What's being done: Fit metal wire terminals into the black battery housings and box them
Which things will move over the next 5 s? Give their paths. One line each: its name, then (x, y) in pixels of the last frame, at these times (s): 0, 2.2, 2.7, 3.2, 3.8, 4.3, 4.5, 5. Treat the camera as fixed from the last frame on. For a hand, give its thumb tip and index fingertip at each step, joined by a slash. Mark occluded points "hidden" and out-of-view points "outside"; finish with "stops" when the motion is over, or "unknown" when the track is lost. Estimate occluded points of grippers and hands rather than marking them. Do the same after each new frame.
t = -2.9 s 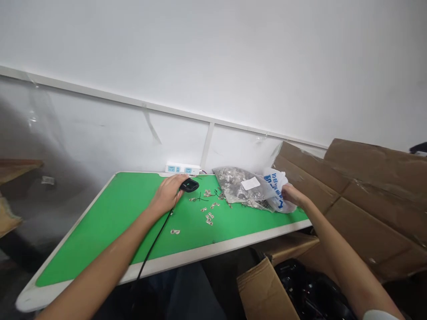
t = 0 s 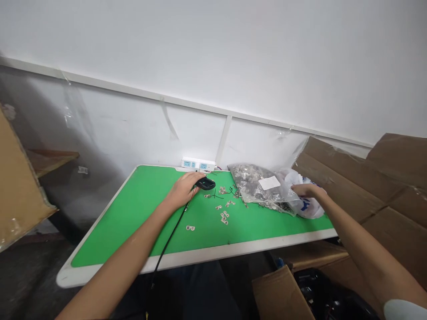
black battery housing: (206, 184) (207, 184) (207, 186) (208, 185) (207, 183) (209, 185) (207, 182) (198, 178)
bunch of red wires with metal terminals: hidden hidden hidden hidden (222, 187) (220, 191) (223, 192) (220, 199)
left hand: (200, 185)/(206, 177) (198, 186)/(207, 178) (199, 187)/(208, 179) (200, 186)/(208, 179) (200, 186)/(207, 177) (202, 186)/(209, 177) (200, 184)/(207, 174) (193, 180)/(198, 169)

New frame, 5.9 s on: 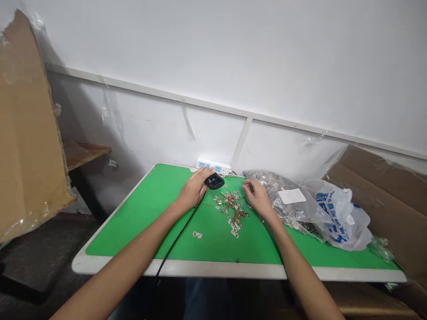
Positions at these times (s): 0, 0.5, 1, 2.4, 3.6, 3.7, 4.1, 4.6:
single wire with metal terminal: (245, 186) (221, 180) (221, 181) (219, 186) stops
left hand: (208, 182)/(214, 174) (215, 178)/(216, 178) (215, 179)/(217, 181) (217, 185)/(215, 186) (218, 180)/(220, 185) stops
right hand: (243, 186)/(241, 184) (224, 177)/(224, 177) (223, 181)/(225, 180) (220, 186)/(221, 184) stops

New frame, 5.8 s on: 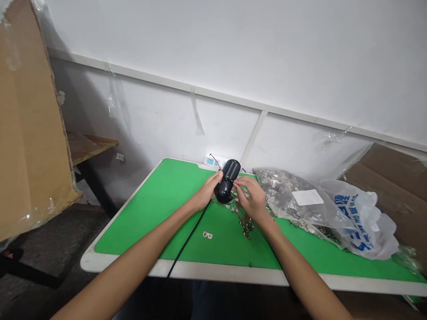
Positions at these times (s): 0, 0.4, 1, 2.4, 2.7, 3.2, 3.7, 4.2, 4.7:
black battery housing: (228, 181) (228, 181) (229, 183) (238, 186) (236, 188) (231, 189) (227, 192) (230, 190) (234, 184)
left hand: (226, 172)/(234, 174) (225, 172)/(233, 174) (229, 176)/(234, 173) (238, 198)/(240, 178) (236, 197)/(237, 178) (232, 197)/(231, 181) (234, 200)/(234, 182) (230, 200)/(236, 169) (235, 197)/(238, 173)

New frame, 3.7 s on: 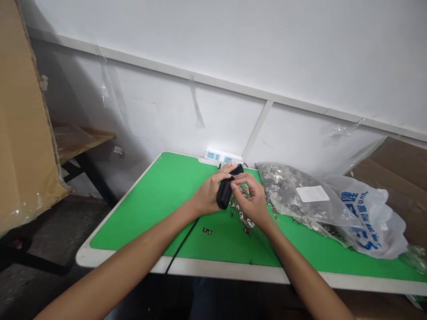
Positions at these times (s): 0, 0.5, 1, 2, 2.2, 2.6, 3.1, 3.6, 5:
black battery housing: (227, 188) (230, 185) (235, 180) (233, 181) (232, 182) (232, 185) (232, 186) (232, 186) (231, 180)
single wire with metal terminal: (232, 182) (234, 184) (236, 182) (239, 178) (239, 179) (238, 180) hidden hidden hidden
left hand: (235, 197)/(234, 178) (231, 196)/(237, 164) (235, 193)/(239, 168) (236, 195)/(238, 172) (236, 194)/(235, 172) (233, 195)/(237, 173) (232, 195)/(237, 175) (234, 196)/(237, 175) (227, 190)/(232, 174)
right hand: (234, 184)/(232, 187) (233, 181)/(233, 184) (236, 179)/(237, 178) (237, 176)/(237, 182) (235, 177)/(235, 183) (234, 178)/(237, 185) (234, 180)/(236, 186) (234, 181)/(236, 184) (234, 174)/(237, 169)

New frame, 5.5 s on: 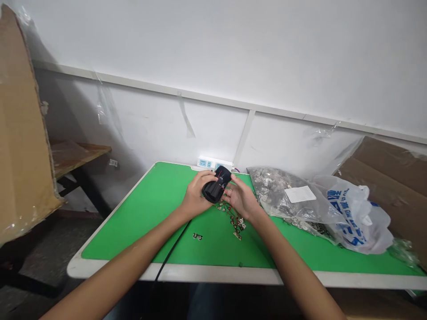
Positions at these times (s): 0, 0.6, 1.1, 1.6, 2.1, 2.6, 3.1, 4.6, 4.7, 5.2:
black battery housing: (217, 184) (211, 179) (208, 175) (202, 174) (212, 177) (209, 178) (194, 181) (194, 193) stops
single wire with metal terminal: (221, 181) (215, 175) (212, 171) hidden hidden hidden hidden hidden hidden hidden
single wire with metal terminal: hidden hidden hidden hidden hidden hidden (228, 196) (210, 170) (204, 170) (203, 176)
left hand: (221, 192)/(218, 180) (219, 186)/(211, 177) (217, 183)/(206, 171) (213, 179)/(202, 169) (221, 186)/(214, 173) (195, 161)/(201, 171) (188, 163)/(195, 164) (199, 167)/(198, 177) (199, 168)/(198, 179) (199, 172)/(200, 181)
right hand: (229, 175)/(225, 179) (228, 180)/(230, 180) (222, 196)/(224, 196) (226, 192)/(228, 198) (228, 181)/(223, 171) (222, 181)/(220, 186) (228, 196)/(229, 199) (211, 173)/(210, 167) (204, 172)/(203, 170) (204, 177)/(200, 176)

